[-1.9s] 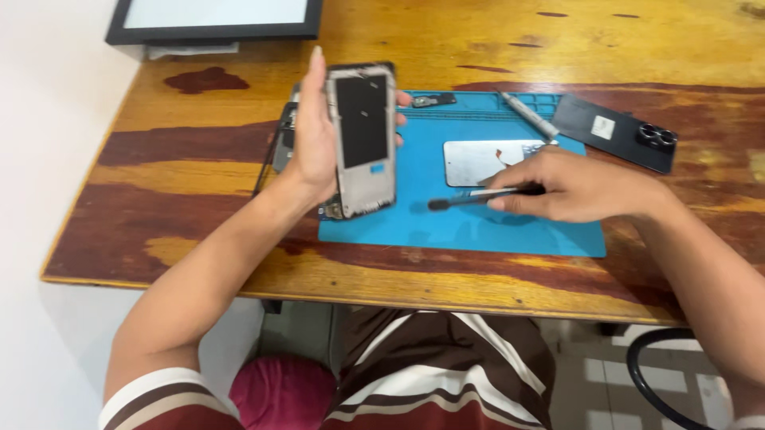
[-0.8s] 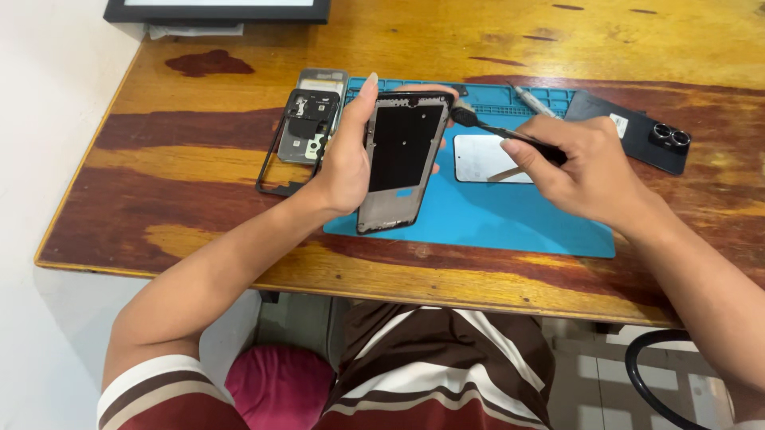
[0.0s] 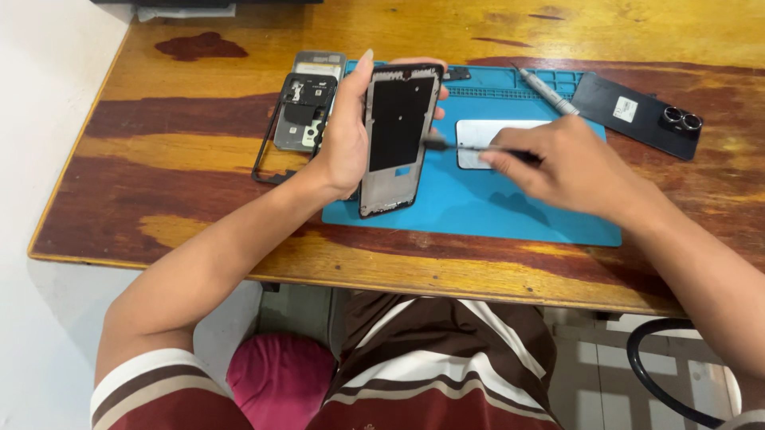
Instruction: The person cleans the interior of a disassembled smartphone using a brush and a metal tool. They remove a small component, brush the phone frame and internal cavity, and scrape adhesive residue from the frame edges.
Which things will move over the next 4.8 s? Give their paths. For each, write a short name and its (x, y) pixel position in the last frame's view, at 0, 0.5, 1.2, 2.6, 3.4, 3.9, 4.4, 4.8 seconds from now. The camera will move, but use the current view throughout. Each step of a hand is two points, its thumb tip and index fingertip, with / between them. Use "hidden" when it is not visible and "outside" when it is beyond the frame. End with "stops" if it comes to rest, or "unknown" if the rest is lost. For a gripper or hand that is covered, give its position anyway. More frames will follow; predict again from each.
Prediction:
black and silver phone frame: (398, 140) (403, 141) (413, 147) (394, 141) (409, 156) stops
black cleaning brush: (484, 149) (459, 206) (440, 189) (485, 152) stops
metal pry tool: (508, 162) (508, 162) hidden (527, 148) (527, 158) (515, 164) (511, 167) (499, 165)
left hand: (364, 57)/(442, 70) (363, 61)/(443, 69) (374, 77)/(451, 77) (348, 54)/(430, 57) (388, 104)/(450, 88) (394, 113)/(456, 90) (392, 104)/(455, 90) (389, 94)/(456, 84)
right hand: (487, 166)/(491, 165) (459, 219)/(471, 212) (439, 200)/(456, 195) (508, 129)/(515, 121) (512, 143)/(509, 119) (502, 154)/(488, 121) (500, 154)/(483, 119) (495, 155)/(471, 127)

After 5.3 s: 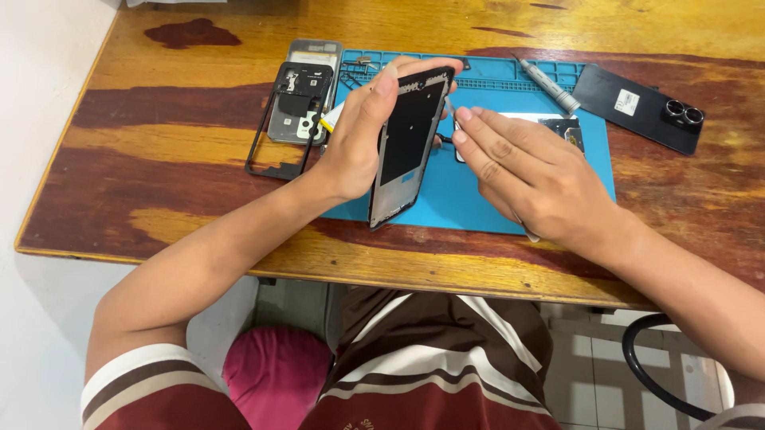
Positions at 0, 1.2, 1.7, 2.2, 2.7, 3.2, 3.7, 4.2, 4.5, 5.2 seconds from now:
black and silver phone frame: (409, 146) (413, 156) (413, 157) (416, 160) (412, 155) (408, 153) stops
metal pry tool: (493, 172) (504, 183) (503, 184) (505, 188) (492, 198) (486, 208) (480, 222) (478, 239) (478, 245) (482, 257)
left hand: (383, 72)/(455, 69) (393, 85)/(455, 85) (392, 88)/(454, 87) (397, 95)/(457, 93) (385, 83)/(452, 88) (375, 74)/(445, 86) (374, 75)/(442, 85) (373, 73)/(437, 83) stops
right hand: (484, 162)/(463, 134) (495, 148)/(471, 134) (492, 153)/(468, 138) (474, 147)/(479, 148) (458, 163)/(470, 168) (452, 181)/(456, 177) (450, 204)/(447, 192) (448, 224)/(445, 209) (443, 229)/(445, 216) (449, 248)/(439, 231)

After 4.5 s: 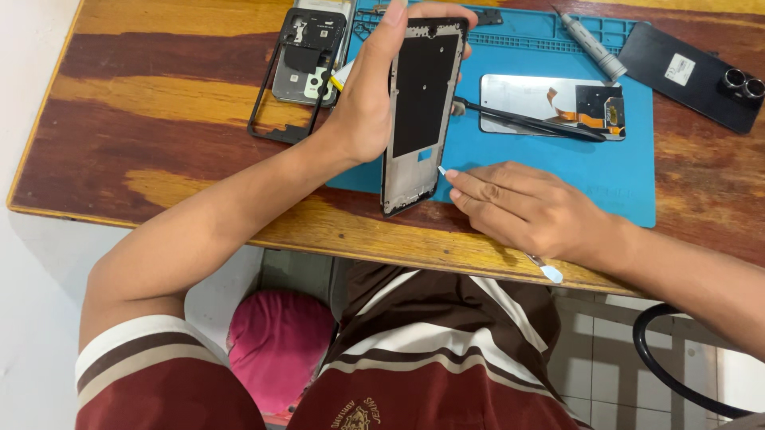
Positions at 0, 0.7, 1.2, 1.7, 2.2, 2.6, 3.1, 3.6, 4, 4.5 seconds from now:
black and silver phone frame: (422, 113) (423, 114) (432, 113) (445, 145) (498, 166) (502, 171) (501, 173) (503, 149) (495, 145) (484, 130)
metal pry tool: (500, 225) (503, 237) (532, 208) (535, 140) (544, 138) (533, 159) (529, 162) hidden hidden hidden
left hand: (386, 13)/(463, 30) (387, 16)/(463, 35) (389, 22)/(471, 30) (406, 20)/(518, 60) (445, 134)/(520, 72) (460, 160)/(523, 79) (463, 162)/(521, 83) (470, 170)/(539, 68) (452, 146)/(526, 60) (444, 111)/(526, 53)
right hand: (461, 204)/(465, 190) (465, 225)/(456, 206) (479, 196)/(476, 183) (547, 156)/(526, 103) (531, 136)/(524, 116) (506, 157)/(518, 135) (500, 160)/(512, 135) (498, 169)/(497, 149) (493, 175)/(470, 161) (483, 169)/(462, 149)

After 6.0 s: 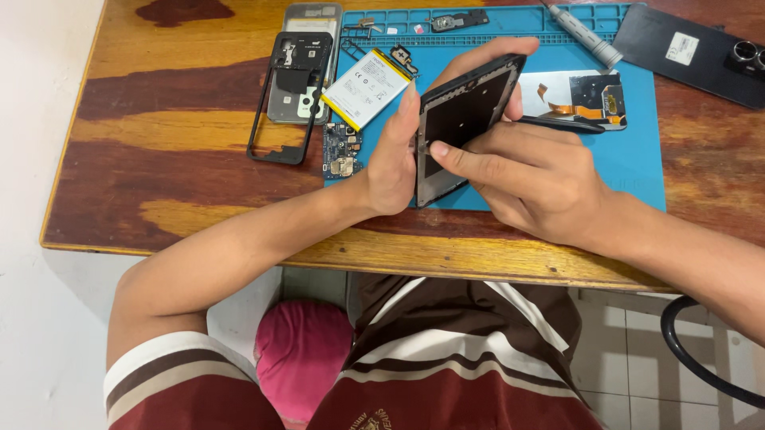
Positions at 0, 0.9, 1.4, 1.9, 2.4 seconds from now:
black and silver phone frame: (463, 129) (450, 123) (443, 121) stops
left hand: (400, 94)/(514, 61) (388, 73)/(491, 55) (384, 73)/(483, 44) (382, 66)/(482, 42) (386, 62)/(483, 46)
right hand: (465, 167)/(439, 148) (472, 200)/(421, 168) (465, 206)/(415, 180) stops

